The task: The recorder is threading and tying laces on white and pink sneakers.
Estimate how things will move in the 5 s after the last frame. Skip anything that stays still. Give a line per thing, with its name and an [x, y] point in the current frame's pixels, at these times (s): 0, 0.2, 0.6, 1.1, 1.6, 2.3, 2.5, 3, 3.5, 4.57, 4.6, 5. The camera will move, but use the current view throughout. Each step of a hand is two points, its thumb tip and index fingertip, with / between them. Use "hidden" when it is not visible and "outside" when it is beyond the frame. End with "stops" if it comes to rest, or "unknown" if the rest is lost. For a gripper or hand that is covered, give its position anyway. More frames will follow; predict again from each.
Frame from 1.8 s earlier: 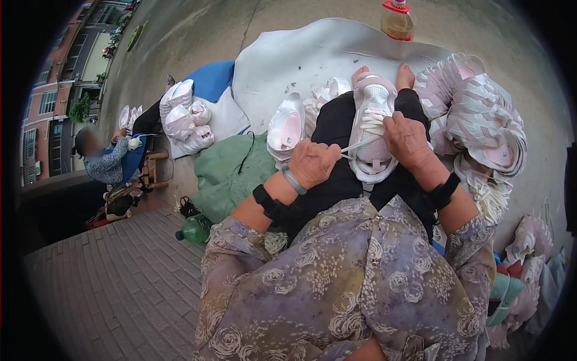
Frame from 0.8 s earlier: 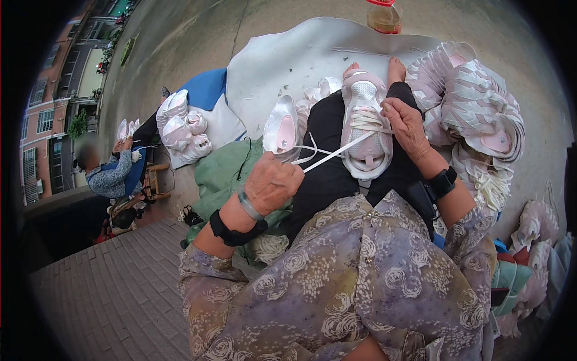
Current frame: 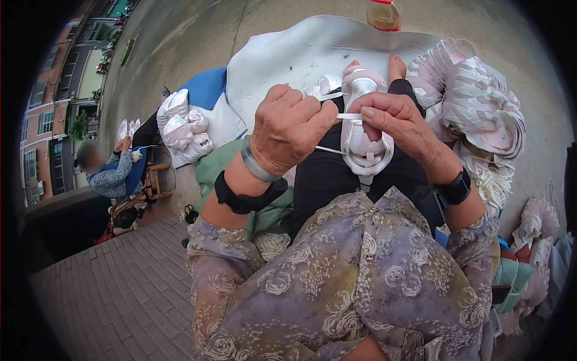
white flat shoelace: [355, 117] [375, 121] [390, 131] [394, 129] [360, 118] [355, 119] [360, 113] [367, 117] stops
left hand: [321, 121]/[328, 111] [358, 110]/[362, 99] [398, 122]/[396, 121] [404, 121]/[404, 120] [202, 28]/[208, 23] [202, 76]/[209, 72] [308, 114]/[310, 116] [356, 133]/[353, 130] [353, 137]/[353, 133] [355, 137]/[354, 132] [356, 137]/[355, 131] [357, 136]/[357, 127]
right hand: [367, 109]/[353, 119] [496, 135]/[478, 124] [520, 285]/[522, 282] [548, 231]/[551, 217] [554, 188]/[555, 173] [527, 146]/[524, 134] [452, 129]/[448, 128] [398, 131]/[397, 133] [401, 131]/[400, 131] [376, 139]/[378, 123] [375, 139]/[378, 122] [380, 135]/[376, 124]

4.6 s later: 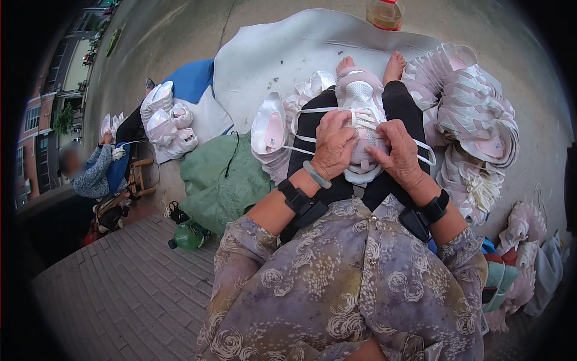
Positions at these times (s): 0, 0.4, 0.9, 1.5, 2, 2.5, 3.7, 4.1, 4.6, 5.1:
white and pink sneaker upper: [362, 126] [365, 128] [366, 128] [368, 128] [366, 129] [366, 129] [366, 129] [364, 130] [363, 129] [364, 143]
white flat shoelace: [363, 121] [367, 119] [370, 118] [372, 126] [368, 130] [366, 127] [383, 136] [366, 122] [363, 120] [403, 103]
left hand: [354, 142]/[354, 137] [356, 141]/[356, 133] [360, 138]/[360, 132] [358, 141]/[358, 131] [350, 142]/[336, 138] [342, 146]/[332, 140] [399, 107]/[394, 119] [361, 71]/[365, 80] [360, 71]/[365, 83] [404, 105]/[399, 106]
right hand: [375, 146]/[379, 130] [380, 142]/[377, 131] [377, 139]/[376, 131] [401, 129]/[402, 127] [411, 144]/[412, 136] [392, 144]/[395, 139] [456, 144]/[453, 141] [381, 135]/[380, 131] [375, 134]/[376, 130] [372, 132]/[374, 132]

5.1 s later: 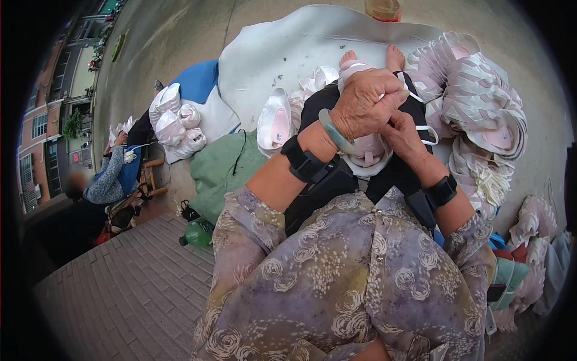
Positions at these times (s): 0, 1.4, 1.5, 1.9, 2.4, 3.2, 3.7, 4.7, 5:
white and pink sneaker upper: [365, 135] [366, 120] [364, 119] [370, 121] stops
white flat shoelace: [401, 92] [366, 115] [365, 114] [367, 118] [369, 118] [367, 119] [370, 119] stops
left hand: [400, 94]/[395, 96] [358, 132]/[358, 123] [360, 129]/[356, 122] [257, 134]/[254, 133] [289, 141]/[285, 126] [303, 140]/[304, 138] [201, 139]/[200, 141] [342, 116]/[343, 125] [337, 123]/[341, 130]
right hand: [373, 124]/[375, 124] [371, 126]/[370, 119] [368, 128]/[369, 118] [433, 121]/[430, 119] [438, 147]/[440, 152] [451, 143]/[450, 138] [521, 155]/[518, 153] [401, 128]/[400, 126] [398, 130]/[401, 128]

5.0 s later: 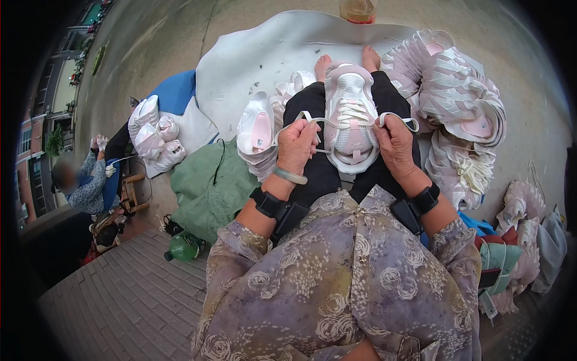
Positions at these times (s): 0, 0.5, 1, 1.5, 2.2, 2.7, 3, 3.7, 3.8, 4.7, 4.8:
white and pink sneaker upper: [351, 120] [349, 118] [349, 117] [346, 119] [344, 115] [346, 113] [346, 114] [343, 120] [345, 120] [339, 119] [339, 119]
left hand: [316, 123]/[319, 131] [327, 122]/[328, 125] [327, 116]/[328, 120] [326, 118]/[324, 122] [338, 140]/[327, 119] [334, 138]/[330, 126] [330, 135]/[328, 121] [321, 129]/[313, 121] [316, 125]/[312, 113] [312, 114]/[321, 119] [309, 114]/[317, 123]
right hand: [377, 127]/[380, 125] [373, 141]/[383, 138] [374, 137]/[384, 135] [372, 140]/[381, 139] [345, 133]/[345, 130] [340, 133]/[341, 128] [337, 130]/[338, 127] [441, 171]/[442, 171] [432, 169]/[434, 164] [375, 146]/[374, 139] [372, 145]/[372, 139]

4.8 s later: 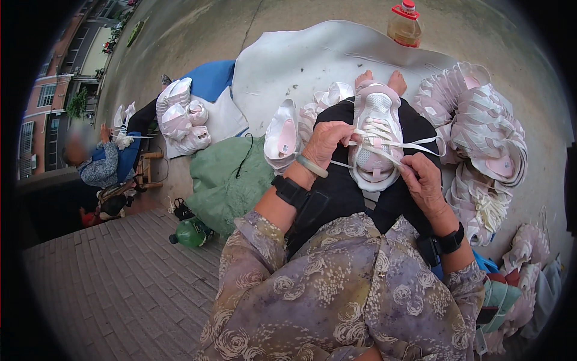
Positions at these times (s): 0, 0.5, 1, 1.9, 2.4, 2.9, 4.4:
left hand: [349, 126]/[355, 137] [359, 147]/[354, 144] [355, 149]/[350, 138] [379, 156]/[380, 149] [379, 151]/[379, 142] [383, 148]/[381, 142] [341, 186]/[338, 184]
right hand: [404, 168]/[405, 162] [451, 188]/[454, 189] [397, 179]/[408, 163] [390, 162]/[396, 144] [390, 160]/[392, 143] [392, 160]/[390, 142] [402, 165]/[412, 143]

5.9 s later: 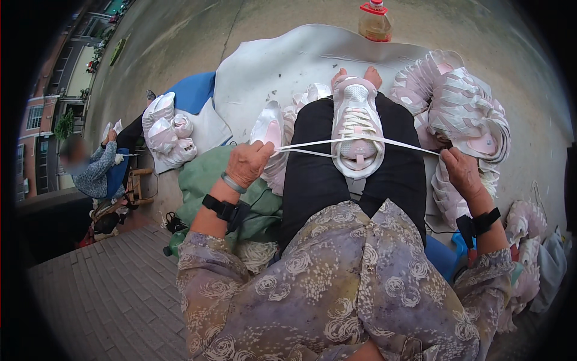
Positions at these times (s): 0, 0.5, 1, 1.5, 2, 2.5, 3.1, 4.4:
left hand: [270, 151]/[269, 149] [264, 153]/[259, 165] [325, 133]/[327, 149] [328, 137]/[330, 143] [332, 138]/[333, 138] [338, 139]/[338, 143] [343, 133]/[341, 140] [350, 142]/[346, 152]
right hand: [449, 161]/[444, 154] [448, 165]/[449, 173] [403, 144]/[400, 146] [389, 137]/[389, 135] [385, 143]/[386, 139] [367, 157]/[372, 162] [356, 145]/[352, 145] [410, 169]/[412, 171]

